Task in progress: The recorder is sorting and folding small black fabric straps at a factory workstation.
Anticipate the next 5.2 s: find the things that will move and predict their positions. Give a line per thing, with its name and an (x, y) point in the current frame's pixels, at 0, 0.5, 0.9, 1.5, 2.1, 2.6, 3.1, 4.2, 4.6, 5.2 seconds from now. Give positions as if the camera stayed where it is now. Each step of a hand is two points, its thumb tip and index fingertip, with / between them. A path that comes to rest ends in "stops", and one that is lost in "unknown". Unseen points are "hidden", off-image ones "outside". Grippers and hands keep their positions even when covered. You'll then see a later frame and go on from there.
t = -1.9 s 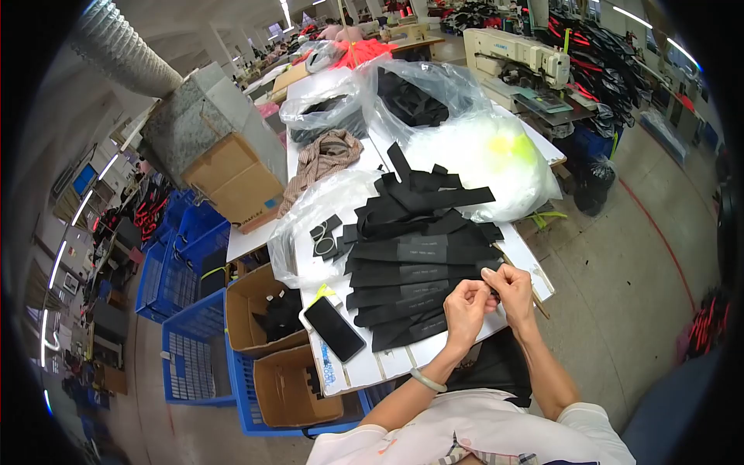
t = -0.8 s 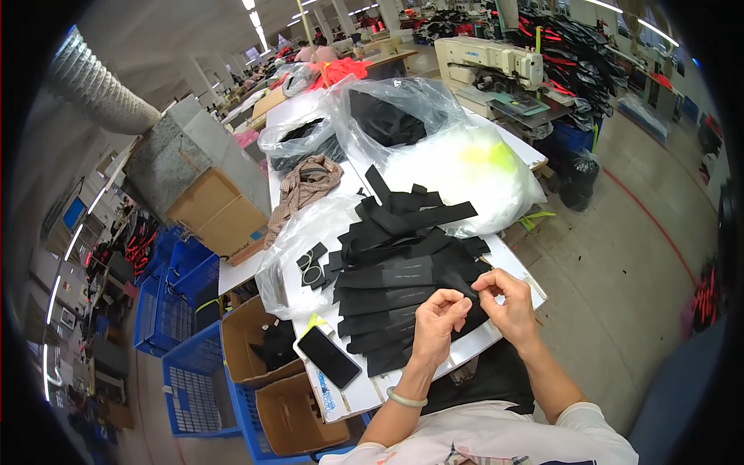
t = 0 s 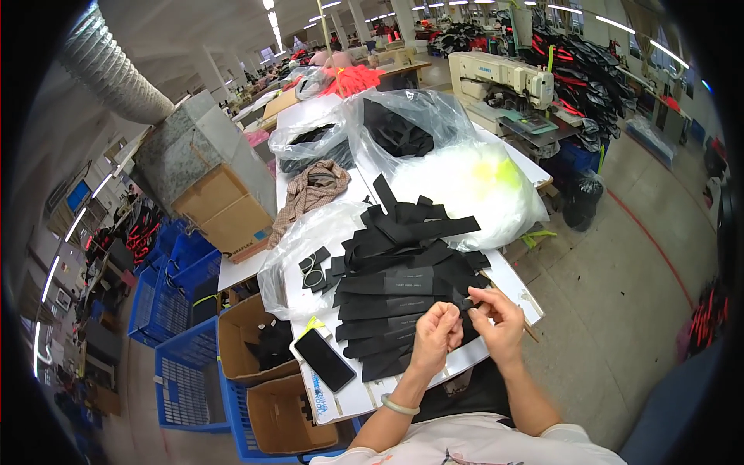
dark grey printed fabric sleeve: (464, 306) (461, 312) (461, 321) (464, 308) (469, 313) (466, 317) (467, 319) (466, 307) (470, 314) (463, 325)
left hand: (456, 311)/(456, 318) (450, 309)/(451, 317) (447, 309)/(449, 322) (456, 308)/(457, 308) (460, 314)/(465, 322) (468, 320)/(473, 308) (463, 326)/(464, 301) (447, 319)/(455, 315) (443, 332)/(457, 313) (444, 334)/(456, 318)
right hand: (474, 312)/(474, 290) (468, 313)/(467, 290) (474, 327)/(464, 307) (475, 305)/(482, 299) (474, 317)/(478, 306) (472, 305)/(473, 302) (469, 324)/(475, 313) (487, 302)/(491, 285) (492, 308)/(491, 300) (473, 315)/(479, 309)

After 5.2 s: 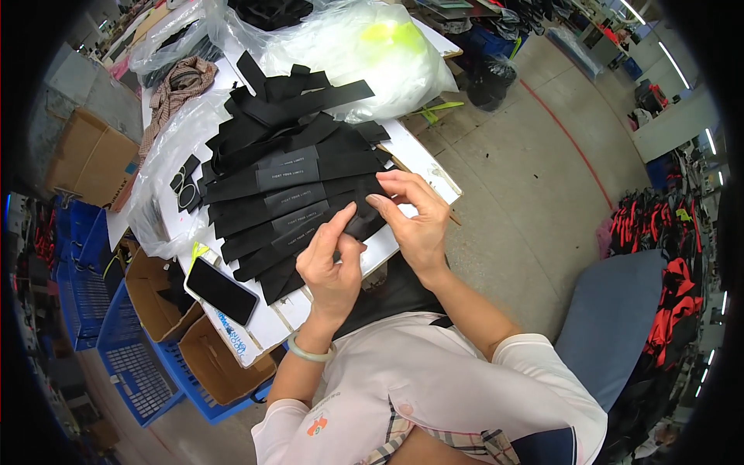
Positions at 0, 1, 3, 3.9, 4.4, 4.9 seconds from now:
dark grey printed fabric sleeve: (365, 216) (370, 209) (323, 218) (306, 227) (303, 241) (285, 235)
left hand: (343, 232)/(354, 209) (345, 227)/(356, 204) (290, 196)/(324, 212) (277, 203)/(301, 203) (311, 218)/(318, 246) (275, 195)/(283, 227)
right hand: (376, 202)/(384, 193) (384, 200)/(384, 204) (323, 222)/(324, 230) (315, 233)/(314, 231) (320, 287)/(292, 256) (309, 254)/(299, 242)

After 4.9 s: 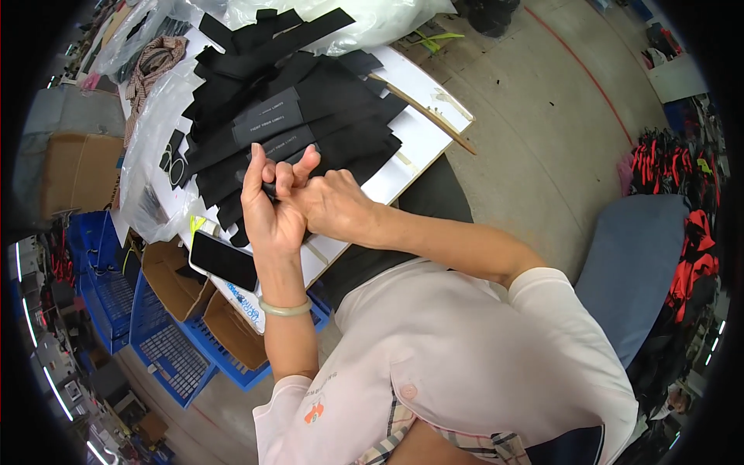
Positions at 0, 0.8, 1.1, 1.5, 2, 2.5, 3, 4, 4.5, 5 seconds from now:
dark grey printed fabric sleeve: (272, 189) (291, 152) (279, 140) (263, 138) (234, 142) (220, 146) (196, 153) (378, 170) (337, 196) (267, 204)
wooden stick: (424, 113) (424, 113) (421, 110) (425, 156) (363, 174) (258, 138) (288, 146) (409, 106) stops
left hand: (252, 149)/(266, 182) (277, 121)/(284, 156) (247, 108)/(271, 131) (241, 109)/(257, 127) (259, 114)/(281, 159) (245, 118)/(278, 156) (213, 142)/(264, 169) (398, 200)/(412, 208) (351, 183)/(370, 174) (261, 182)/(276, 161)
right hand: (304, 205)/(290, 194) (309, 178)/(298, 163) (450, 130)/(457, 118) (522, 211)/(516, 194) (448, 217)/(433, 194) (388, 188)/(366, 166) (401, 200)/(380, 187) (356, 131)/(354, 133) (313, 153)/(323, 154) (214, 91)/(218, 84)

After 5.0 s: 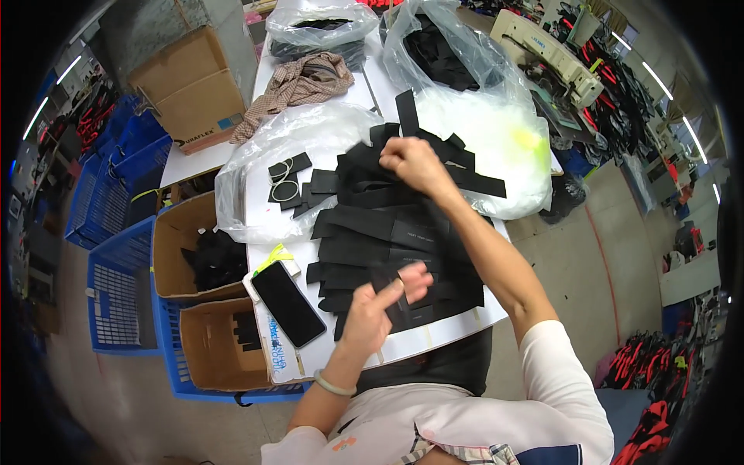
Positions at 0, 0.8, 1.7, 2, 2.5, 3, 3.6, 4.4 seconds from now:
dark grey printed fabric sleeve: (393, 298) (415, 211) (402, 328) (446, 342) (428, 333) (428, 330) (424, 319) (417, 304)
black webbing strap: (379, 160) (509, 131) (426, 324) (465, 333) (450, 346) (453, 331) (455, 336) (446, 328)
left hand: (402, 280)/(420, 272) (431, 207)/(433, 201) (416, 324)/(424, 319) (457, 347)/(464, 340) (444, 339)/(444, 340) (439, 320)/(442, 324) (436, 309)/(434, 309) (442, 299)/(438, 288)
right hand: (384, 166)/(387, 162) (515, 148)/(512, 150) (457, 340)/(455, 340) (488, 353)/(483, 344) (455, 355)/(461, 344) (462, 346)/(470, 336) (467, 347)/(475, 350) (451, 341)/(455, 337)

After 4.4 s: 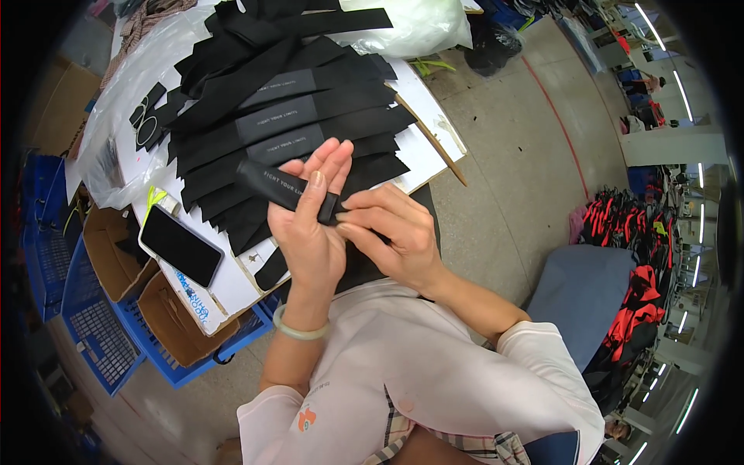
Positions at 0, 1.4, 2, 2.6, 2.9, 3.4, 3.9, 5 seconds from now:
dark grey printed fabric sleeve: (285, 189) (294, 156) (377, 181) (415, 260) (405, 218) (416, 185) (442, 191) (334, 151)
black webbing strap: (338, 210) (354, 227) (381, 174) (434, 246) (413, 206) (435, 161) (442, 184) (324, 140)
left hand: (317, 172)/(309, 159) (329, 139)/(334, 141) (422, 177)/(394, 185) (402, 310)/(400, 301) (433, 221)/(407, 211) (431, 186)/(419, 186) (441, 216)/(453, 228) (378, 181)/(376, 207)
right hand: (353, 227)/(356, 219) (362, 230)/(353, 215) (430, 198)/(443, 129) (455, 243)/(451, 224) (427, 207)/(430, 185) (502, 118)/(484, 98) (437, 145)/(438, 143) (329, 137)/(320, 123)

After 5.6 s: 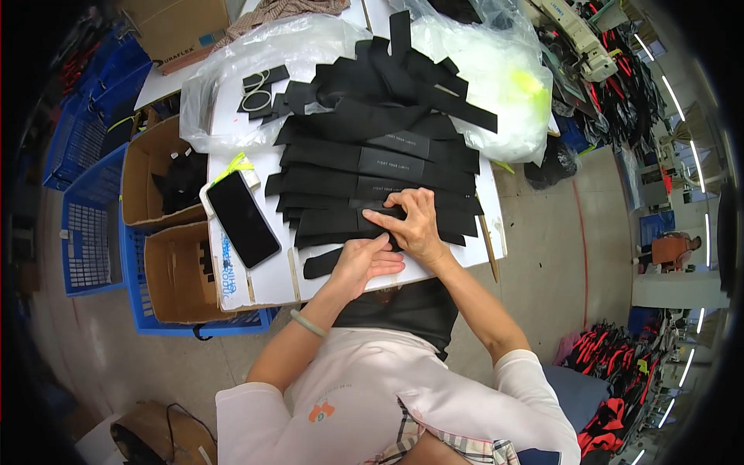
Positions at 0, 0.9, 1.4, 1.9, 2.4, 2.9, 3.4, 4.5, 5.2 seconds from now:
dark grey fabric sleeve, inside out: hidden (303, 100) (312, 93) (324, 90) (439, 258) (439, 264) (488, 251) (531, 293) (534, 300)
left hand: (385, 238)/(393, 250) (415, 269)/(415, 261) (414, 272)/(413, 267) (399, 269)/(400, 251) (427, 250)/(427, 257) (431, 255)/(426, 262) (488, 270)/(499, 237) (527, 285)/(528, 285) (532, 289)/(533, 292)
right hand: (390, 225)/(372, 214) (316, 91)/(313, 83) (307, 86)/(300, 69) (323, 70)/(339, 69) (486, 242)/(471, 243) (475, 270)/(467, 253) (509, 260)/(520, 249) (533, 308)/(533, 304) (535, 314)/(543, 306)

